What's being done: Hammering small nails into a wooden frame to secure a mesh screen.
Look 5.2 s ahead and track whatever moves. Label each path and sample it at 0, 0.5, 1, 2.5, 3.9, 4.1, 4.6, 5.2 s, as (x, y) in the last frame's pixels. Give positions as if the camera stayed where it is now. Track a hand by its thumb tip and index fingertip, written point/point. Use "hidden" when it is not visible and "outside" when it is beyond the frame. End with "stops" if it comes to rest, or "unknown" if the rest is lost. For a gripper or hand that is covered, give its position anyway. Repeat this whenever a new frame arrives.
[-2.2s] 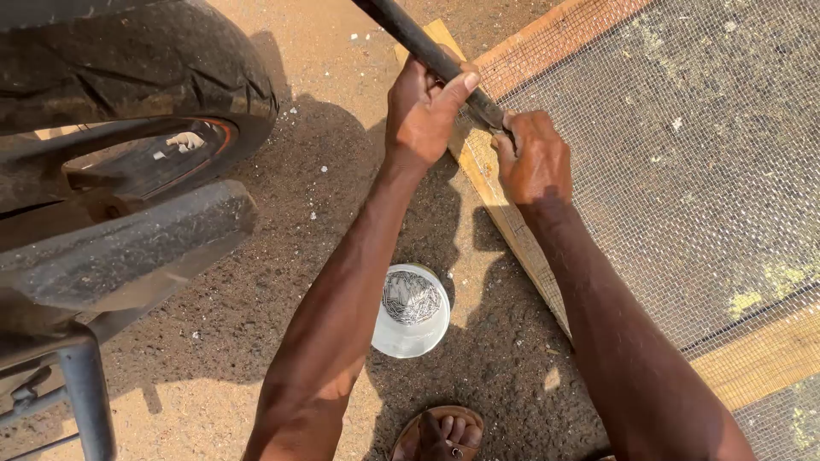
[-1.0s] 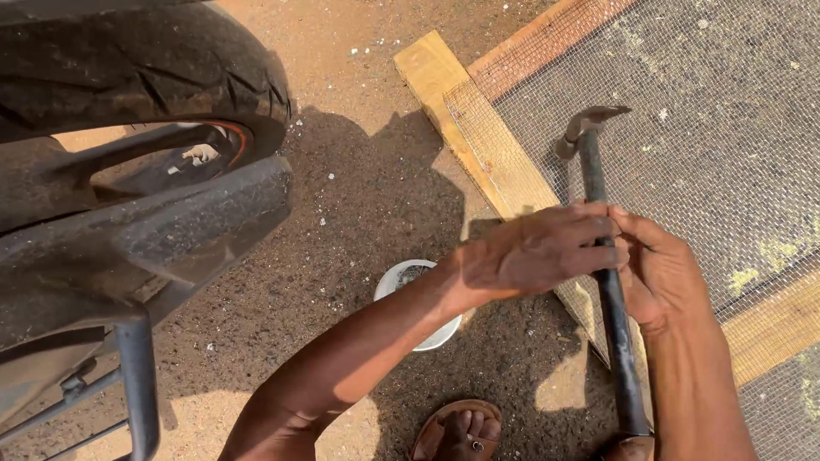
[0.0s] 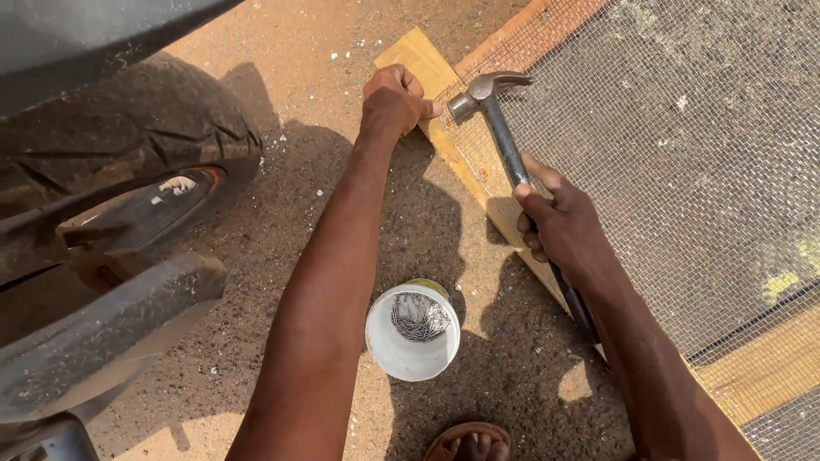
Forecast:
claw hammer with black handle: (516, 179) (553, 152) (519, 174) (513, 165) (504, 267) (529, 314) outside outside
left hand: (439, 106)/(416, 96) (432, 103)/(411, 95) (428, 110)/(405, 102) (422, 342)/(430, 334) (388, 337)/(392, 329) (375, 331)/(392, 312) (375, 315)/(384, 304) (438, 395)/(450, 373)
right hand: (523, 194)/(526, 160) (547, 164)/(558, 135) (521, 188)/(531, 156) (517, 198)/(519, 168) (511, 300)/(515, 268) (534, 357)/(536, 348) outside outside

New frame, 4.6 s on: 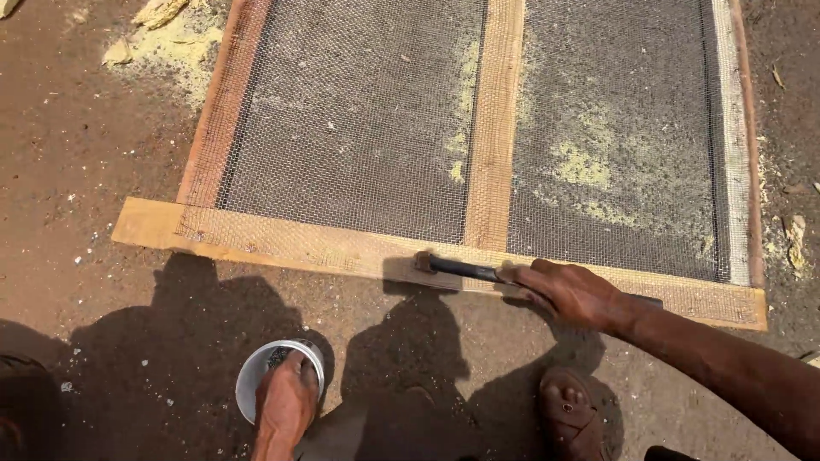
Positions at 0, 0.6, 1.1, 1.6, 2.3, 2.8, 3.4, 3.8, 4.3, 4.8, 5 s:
claw hammer with black handle: (506, 277) (580, 318) (611, 313) (608, 318) (607, 319) (599, 236) (599, 219) (606, 218) (589, 256) (604, 254) (599, 242)
left hand: (305, 373)/(306, 361) (347, 349)/(345, 333) (502, 229)/(499, 230) (510, 221)/(508, 224) (500, 230)/(503, 234) (495, 230)/(502, 233) (503, 228)/(507, 226) (501, 236)/(507, 214) (503, 237)/(505, 213) (494, 231)/(498, 212) (494, 229)/(497, 213)
right hand: (526, 294)/(501, 269) (617, 352)/(617, 326) (625, 347)/(622, 321) (617, 347)/(618, 324) (618, 347)/(618, 324) (608, 254)/(598, 233) (610, 237)/(600, 218) (612, 239)/(606, 220) (598, 260)/(588, 245) (612, 254)/(595, 246) (608, 246)/(595, 236)

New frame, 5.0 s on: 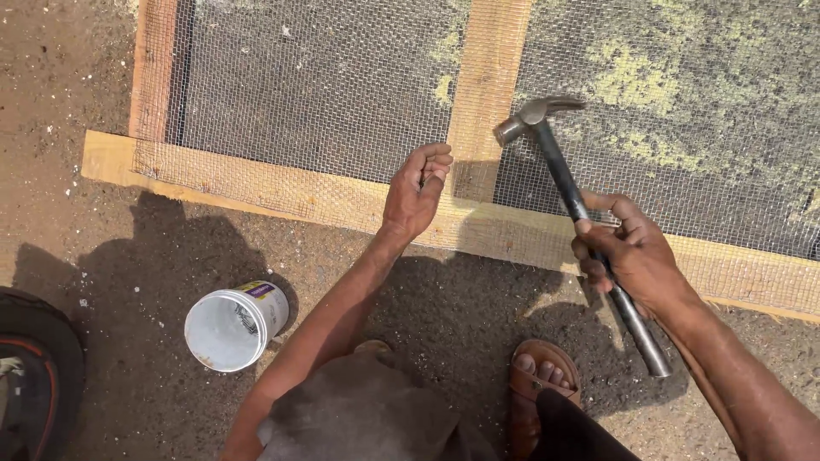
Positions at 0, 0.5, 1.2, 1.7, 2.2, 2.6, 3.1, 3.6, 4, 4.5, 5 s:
claw hammer with black handle: (579, 215) (535, 229) (534, 251) (527, 285) (522, 290) (520, 301) (495, 328) (506, 328) (510, 330) (512, 332) (549, 216)
left hand: (440, 172)/(448, 148) (378, 177)/(382, 155) (260, 303)/(262, 300) (255, 306)/(251, 295) (253, 323)/(254, 311) (243, 333)/(239, 315) (427, 226)/(427, 226) (450, 155)/(449, 166) (444, 145)/(440, 155) (440, 143)/(435, 158) (429, 150)/(433, 165)
right hand: (585, 228)/(580, 200) (551, 269)/(549, 236) (552, 289)/(548, 262) (537, 313)/(548, 298) (524, 322)/(531, 293) (524, 329)/(531, 303) (503, 358)/(509, 331) (521, 360)/(522, 333) (520, 367)/(525, 337) (525, 362)/(528, 340) (553, 256)/(557, 210)

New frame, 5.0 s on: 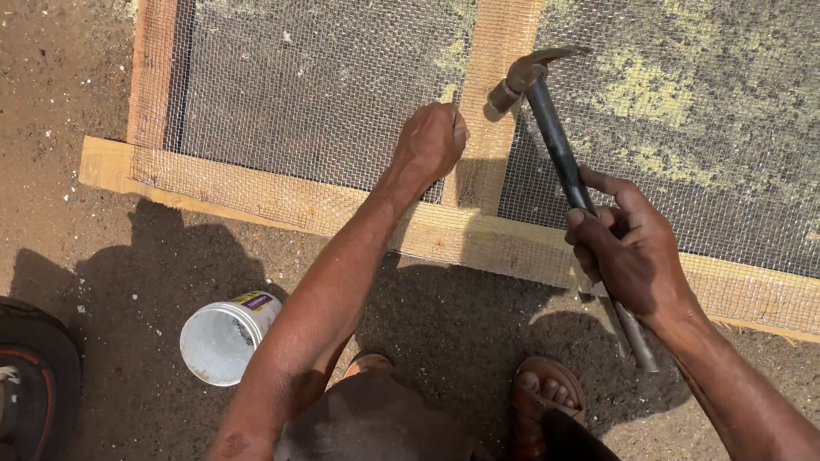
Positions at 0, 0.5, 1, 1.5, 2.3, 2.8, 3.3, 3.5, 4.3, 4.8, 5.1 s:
claw hammer with black handle: (573, 187) (564, 146) (572, 143) (557, 170) (569, 179) (525, 189) (506, 198) (513, 198) (604, 297) (591, 311) (572, 217)
left hand: (449, 129)/(453, 144) (444, 129)/(451, 138) (447, 148)/(448, 140) (457, 199)/(461, 195) (450, 201)/(453, 203) (441, 245)/(445, 252) (494, 388)/(507, 381) (507, 362)/(516, 354) (465, 106)/(469, 101) (495, 76)/(497, 86) (486, 83)/(486, 95)
right hand: (577, 225)/(581, 182) (565, 177)/(561, 145) (567, 179)/(564, 146) (560, 191)/(560, 150) (570, 192)/(558, 170) (552, 196)/(543, 164) (527, 230)/(514, 198) (530, 225)/(515, 200) (601, 339)/(619, 304) (578, 347)/(608, 300) (564, 254)/(597, 197)

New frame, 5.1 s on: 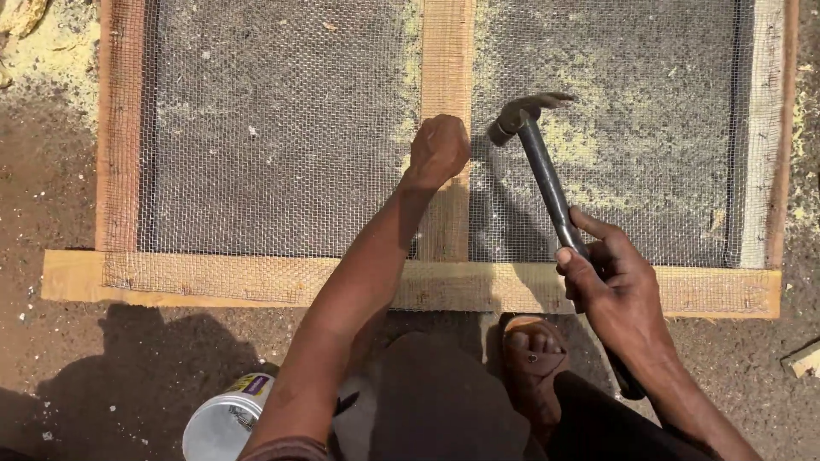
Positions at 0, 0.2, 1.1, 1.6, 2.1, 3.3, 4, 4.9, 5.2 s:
claw hammer with black handle: (564, 230) (550, 176) (563, 148) (560, 148) (564, 142) (540, 185) (532, 221) (575, 259) (564, 275)
white plastic tub of nails: (227, 423) (227, 423) (227, 423) (227, 423) (227, 423) (227, 423) (241, 447) (271, 393) (272, 398)
left hand: (456, 137)/(457, 146) (453, 146)/(453, 152) (465, 161)/(451, 126) (460, 164)/(453, 120) (457, 169)/(446, 125) (354, 223)/(347, 197) (290, 447)/(285, 443) (301, 384)/(307, 370) (289, 367)/(291, 371)
right hand: (565, 259)/(577, 213) (551, 202)/(552, 165) (566, 176)/(557, 155) (574, 161)/(571, 131) (565, 163)/(555, 142) (552, 216)/(546, 192) (546, 250)/(546, 223) (573, 304)/(589, 267) (559, 315)/(579, 274)

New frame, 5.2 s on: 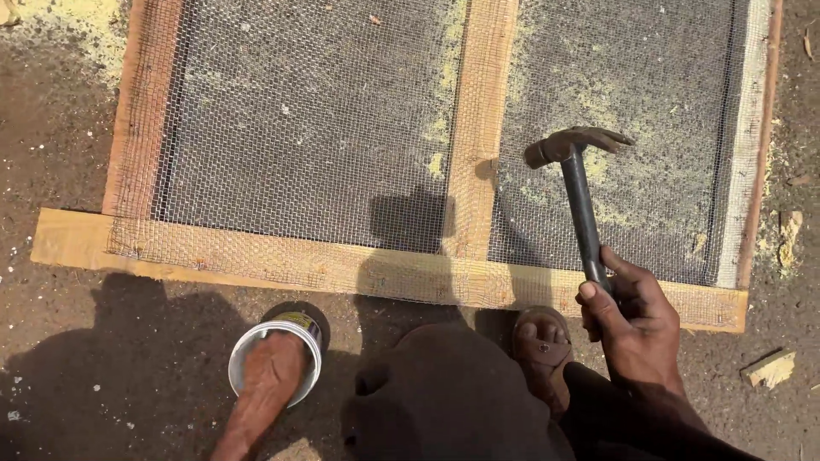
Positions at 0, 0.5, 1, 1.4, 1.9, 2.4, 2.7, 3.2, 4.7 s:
claw hammer with black handle: (592, 256) (559, 200) (570, 184) (568, 175) (573, 165) (568, 134) (563, 135) (567, 140) (575, 140)
left hand: (292, 349)/(292, 354) (289, 364)/(286, 357) (273, 399)/(283, 382) (390, 202)/(389, 205) (452, 121)/(453, 126) (454, 129)/(453, 135) (457, 134)/(457, 140) (456, 139)/(460, 138) (442, 147)/(442, 123)
right hand: (588, 290)/(603, 256) (557, 238)/(570, 200) (570, 218)/(581, 185) (567, 204)/(576, 174) (579, 194)/(582, 167) (578, 163)/(575, 136) (578, 160)/(571, 137) (577, 163)/(566, 147) (588, 144)/(575, 128)

